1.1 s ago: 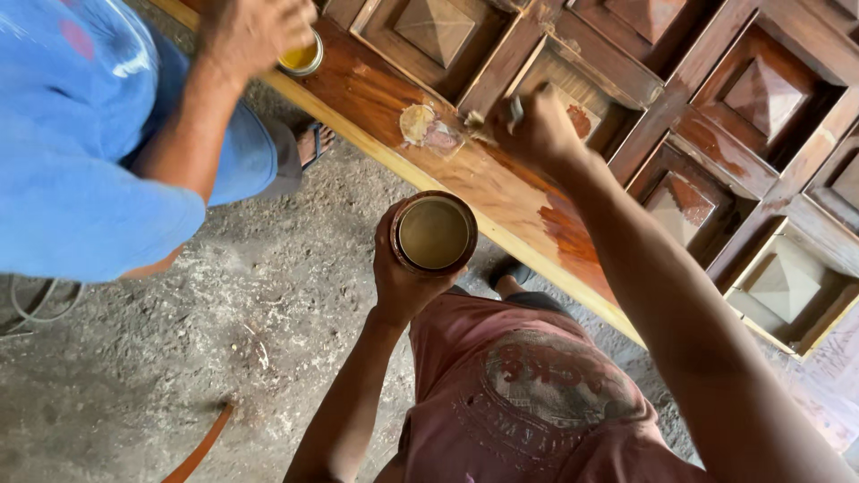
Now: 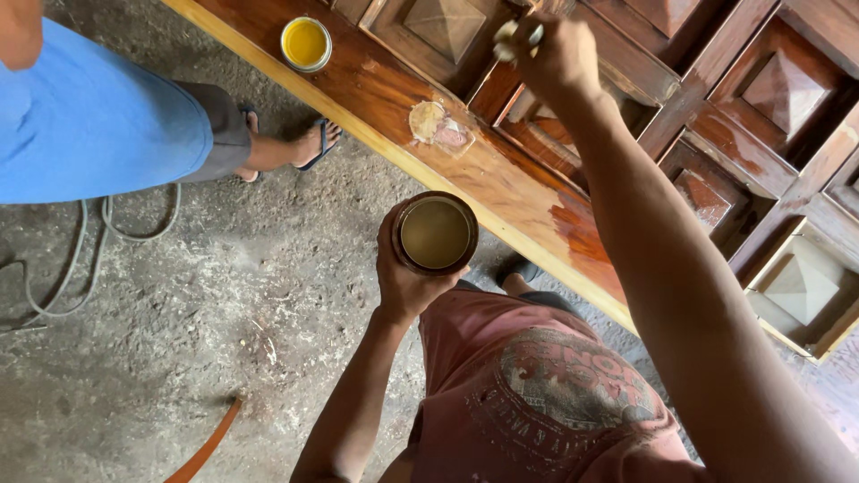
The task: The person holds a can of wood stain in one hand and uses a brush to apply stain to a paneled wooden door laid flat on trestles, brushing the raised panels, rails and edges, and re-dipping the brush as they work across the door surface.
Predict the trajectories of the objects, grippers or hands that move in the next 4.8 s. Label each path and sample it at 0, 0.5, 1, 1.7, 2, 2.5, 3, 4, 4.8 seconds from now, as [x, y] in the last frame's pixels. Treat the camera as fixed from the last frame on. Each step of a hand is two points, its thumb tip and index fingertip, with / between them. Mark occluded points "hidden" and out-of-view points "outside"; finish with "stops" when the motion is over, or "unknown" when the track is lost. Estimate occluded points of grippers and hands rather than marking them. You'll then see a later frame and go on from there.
open can of wood stain: [435, 233] [437, 233] [451, 226] [470, 217] [491, 208] [509, 201] stops
paintbrush: [519, 42] [566, 75] [539, 131] [620, 165] [596, 159] [614, 159] [600, 143] [545, 62] [545, 16]
left hand: [466, 259]/[406, 205] [469, 256]/[399, 207] [482, 250]/[415, 199] [499, 247]/[438, 187] [516, 238]/[462, 174] [529, 231]/[476, 170] [529, 233]/[476, 171] [525, 232]/[477, 170] [523, 238]/[480, 170]
right hand: [488, 54]/[495, 56] [561, 31]/[557, 53] [539, 126]/[544, 134] [600, 150]/[610, 143] [582, 155]/[589, 162] [620, 122]/[621, 134] [603, 146]/[598, 139] [540, 44]/[548, 53] [517, 2]/[528, 7]

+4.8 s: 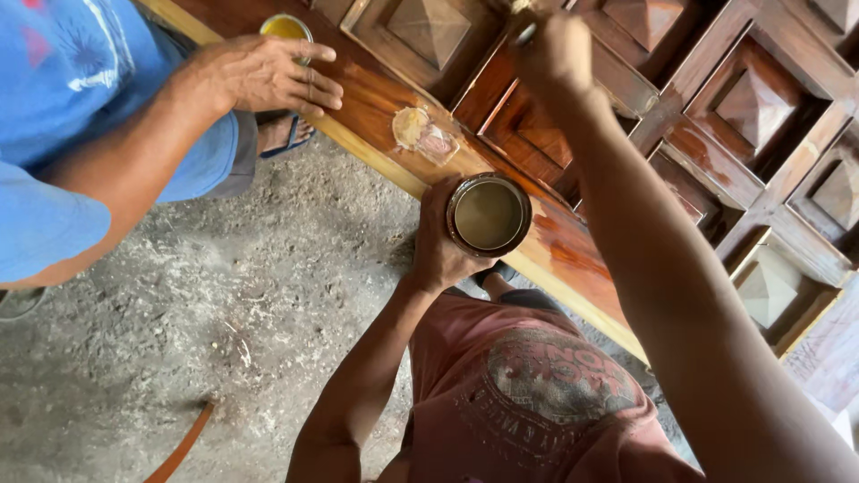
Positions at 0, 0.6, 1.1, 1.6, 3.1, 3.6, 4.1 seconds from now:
paintbrush: [523, 24] [560, 56] [548, 93] [611, 101] [566, 83] [610, 98] [623, 100]
right hand: [495, 8]/[506, 14] [555, 76]/[562, 71] [533, 98]/[521, 86] [591, 94]/[590, 101] [554, 86]/[544, 63] [596, 86]/[596, 90] [599, 98]/[611, 91]

